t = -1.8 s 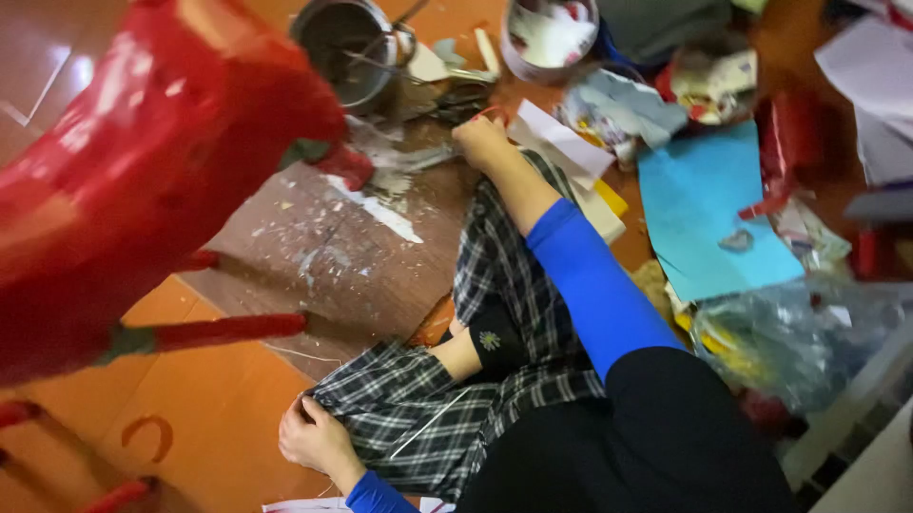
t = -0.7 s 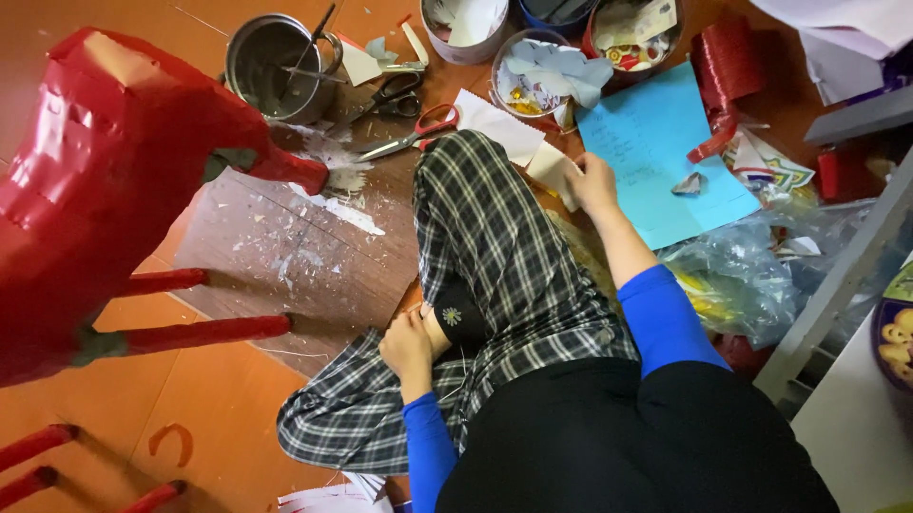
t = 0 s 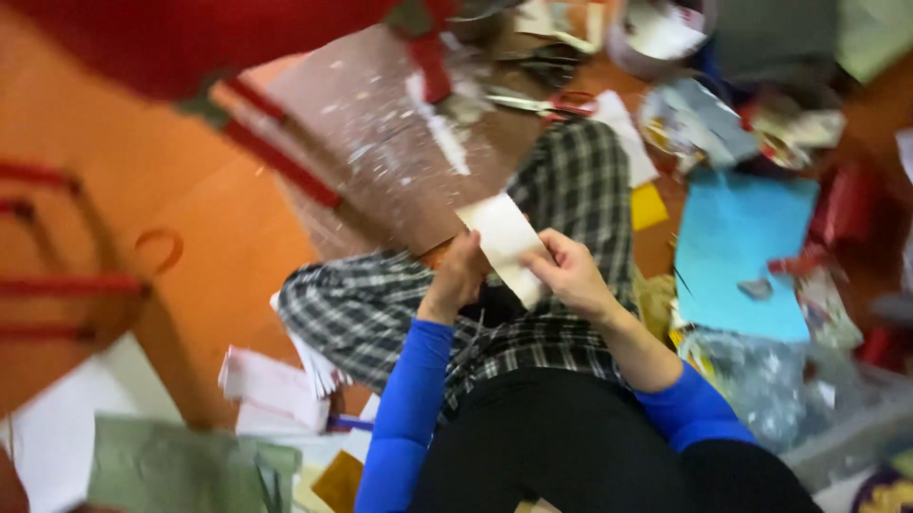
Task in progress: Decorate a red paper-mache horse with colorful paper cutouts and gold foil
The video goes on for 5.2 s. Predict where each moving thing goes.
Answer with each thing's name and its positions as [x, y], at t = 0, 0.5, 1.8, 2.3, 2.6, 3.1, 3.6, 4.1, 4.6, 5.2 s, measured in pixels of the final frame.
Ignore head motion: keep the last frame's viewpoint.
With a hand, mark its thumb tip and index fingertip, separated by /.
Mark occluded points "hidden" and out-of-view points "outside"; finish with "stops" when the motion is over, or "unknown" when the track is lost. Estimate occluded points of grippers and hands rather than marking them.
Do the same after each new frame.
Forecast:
yellow foil paper strip: [505, 248] [473, 264] [452, 312] [436, 284] [442, 282] [442, 285] [444, 299] [447, 278] [459, 208] [508, 158]
left hand: [478, 226]/[500, 212] [469, 267]/[485, 244] [417, 330]/[438, 280] [452, 279]/[444, 262] [456, 277]/[444, 264] [443, 275]/[436, 257] [440, 276]/[454, 279] [439, 259]/[453, 272] [443, 264]/[453, 281] [429, 288]/[443, 284]
right hand: [519, 260]/[525, 259] [509, 249]/[491, 210] [493, 237]/[490, 257] [458, 235]/[444, 229] [422, 262]/[430, 254] [424, 250]/[434, 253] [428, 238]/[434, 240] [437, 241]/[441, 238] [440, 224]/[445, 226] [467, 190]/[468, 183]

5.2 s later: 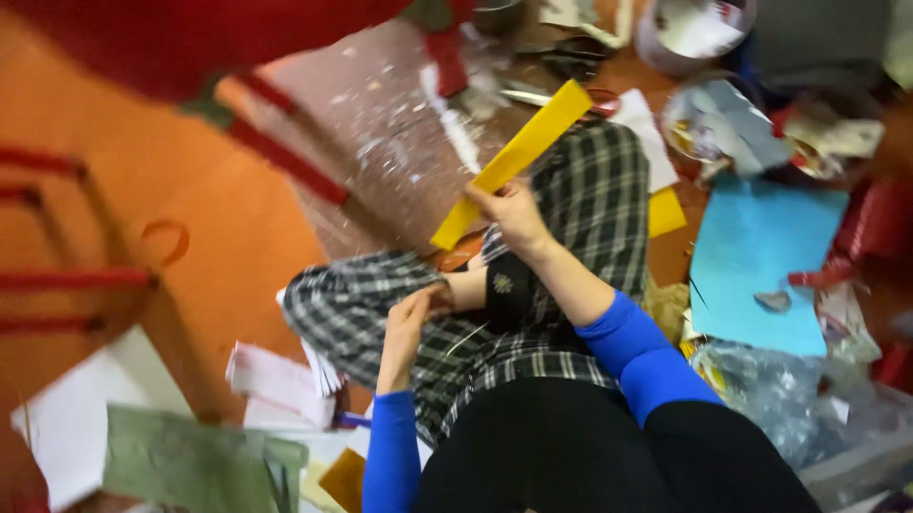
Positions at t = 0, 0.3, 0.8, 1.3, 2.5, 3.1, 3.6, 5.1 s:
yellow foil paper strip: [514, 161] [443, 212] [391, 252] [367, 274] [409, 300] [399, 315] [386, 296] [383, 300]
black-handled pinking shears: [564, 58] [564, 58] [574, 40] [587, 54] [436, 341] [429, 341] [431, 342] [424, 352]
left hand: [431, 293]/[445, 289] [417, 264]/[412, 265] [381, 261]/[374, 257] [329, 238]/[331, 238] [362, 344]/[367, 338] [331, 352]/[362, 345] [345, 337]/[360, 322] [340, 334]/[365, 326]
right hand: [470, 193]/[472, 185] [427, 235]/[429, 232] [591, 41]/[591, 37] [618, 77]/[604, 40] [444, 388]/[417, 340] [440, 393]/[418, 338] [440, 395]/[417, 342] [442, 398]/[414, 334]

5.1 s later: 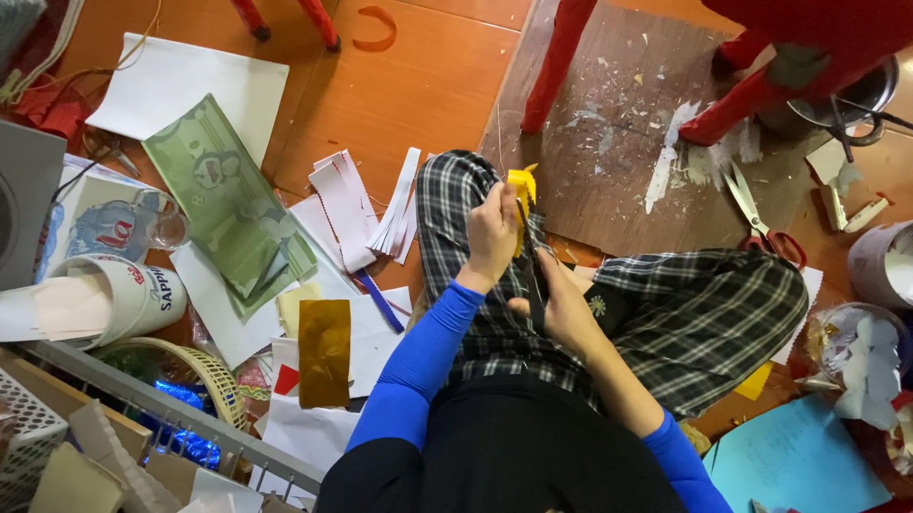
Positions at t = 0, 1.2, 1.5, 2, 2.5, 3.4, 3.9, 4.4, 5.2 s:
yellow foil paper strip: [521, 207] [385, 149] [393, 162] [382, 213] stops
black-handled pinking shears: [532, 264] [564, 271] [687, 275] [842, 314] [901, 292] hidden hidden hidden hidden
left hand: [510, 186]/[516, 203] [374, 175]/[374, 145] [401, 173]/[391, 157] [565, 244]/[549, 245] [580, 261]/[552, 260] [297, 273]/[300, 279] [271, 326]/[248, 332] [244, 337]/[241, 335] [299, 260]/[280, 263]
right hand: [507, 307]/[534, 246] [558, 318]/[568, 268] [687, 325]/[704, 277] [824, 352]/[836, 316] [832, 300]/[833, 285] [629, 273]/[633, 255] [646, 280]/[647, 270] [654, 275]/[658, 268] [648, 277]/[655, 268]

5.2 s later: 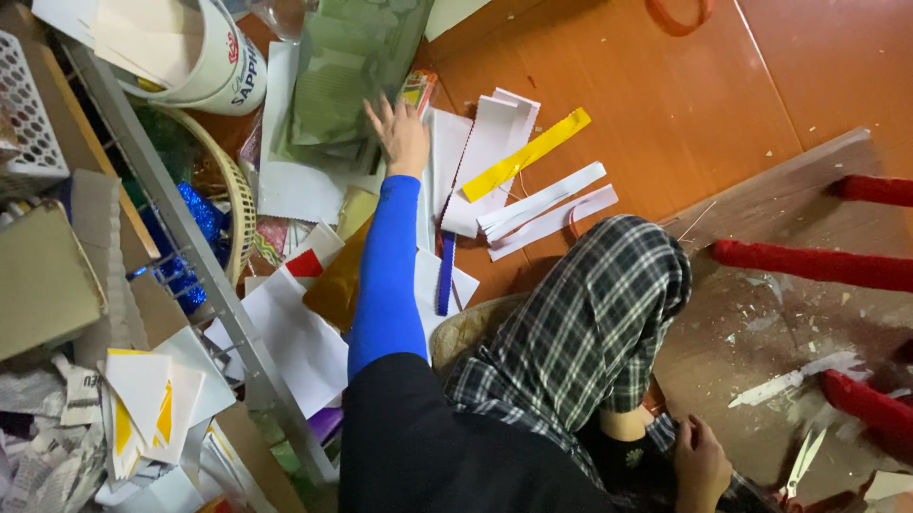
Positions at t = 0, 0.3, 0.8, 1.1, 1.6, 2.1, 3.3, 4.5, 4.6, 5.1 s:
green plastic folder: [357, 74] [357, 74] [366, 5] outside [497, 12] stops
large plastic packet of colorful printed papers: hidden hidden [375, 117] [388, 117] [428, 61] hidden [322, 155] [594, 342] [604, 340] [634, 332]
left hand: [427, 121]/[409, 106] [420, 114]/[410, 113] [356, 78]/[351, 76] [365, 78]/[365, 79] [381, 49]/[399, 65] unknown
right hand: [685, 424]/[694, 420] [685, 427]/[694, 419] [695, 423]/[706, 416] [696, 428]/[710, 417] [693, 427]/[704, 417] [700, 424]/[711, 414] [695, 430]/[707, 419] [666, 457]/[694, 418] outside [713, 425]/[724, 425]

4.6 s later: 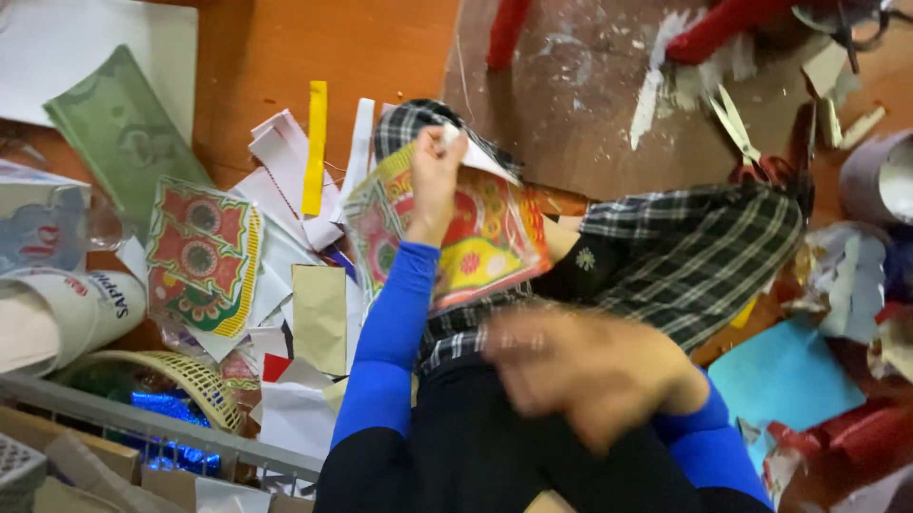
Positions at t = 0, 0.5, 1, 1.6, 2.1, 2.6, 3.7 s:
large plastic packet of colorful printed papers: [445, 235] [439, 213] [475, 190] [489, 202] [498, 211] [504, 214] [525, 223]
left hand: [462, 138]/[451, 136] [470, 111]/[455, 110] [546, 191]/[572, 162] [577, 185]/[584, 184] [581, 245]/[587, 241] [548, 200]/[561, 183] [560, 189]/[572, 176]
right hand: [536, 370]/[494, 337] [554, 204]/[563, 195] [588, 201]/[590, 196] [581, 212]/[587, 202] [576, 210]/[581, 206] [556, 200]/[562, 203] [567, 201]/[563, 202]

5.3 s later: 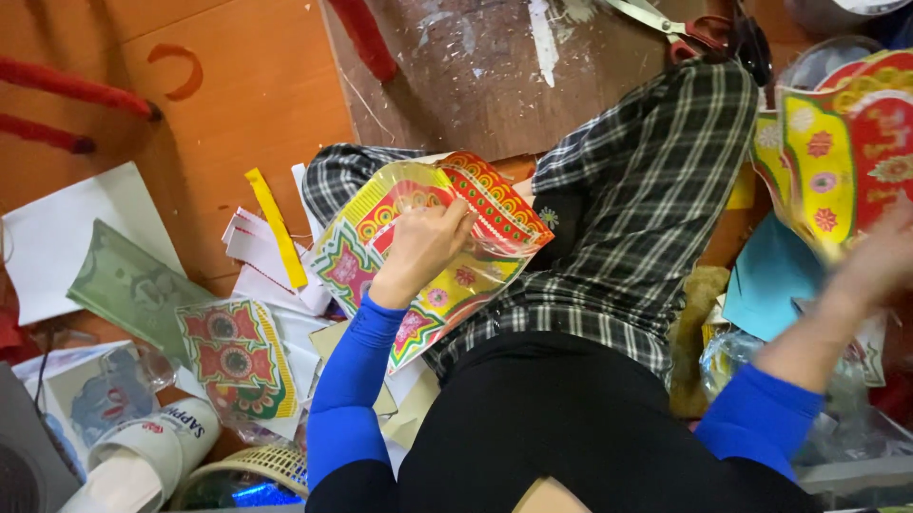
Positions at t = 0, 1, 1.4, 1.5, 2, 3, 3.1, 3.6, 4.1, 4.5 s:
rounded red and yellow printed cutout: [849, 157] [843, 186] stops
rectangular red and yellow printed cutout: hidden hidden hidden hidden hidden hidden hidden [497, 200] [585, 171] [660, 111]
right hand: [880, 177]/[900, 168] [505, 194]/[508, 192] [558, 161]/[555, 152] [531, 180]/[541, 160] [504, 202]/[504, 196] [513, 205]/[517, 200] [517, 204]/[518, 198] [520, 187]/[513, 191] [718, 83]/[720, 76] [708, 107]/[713, 87]

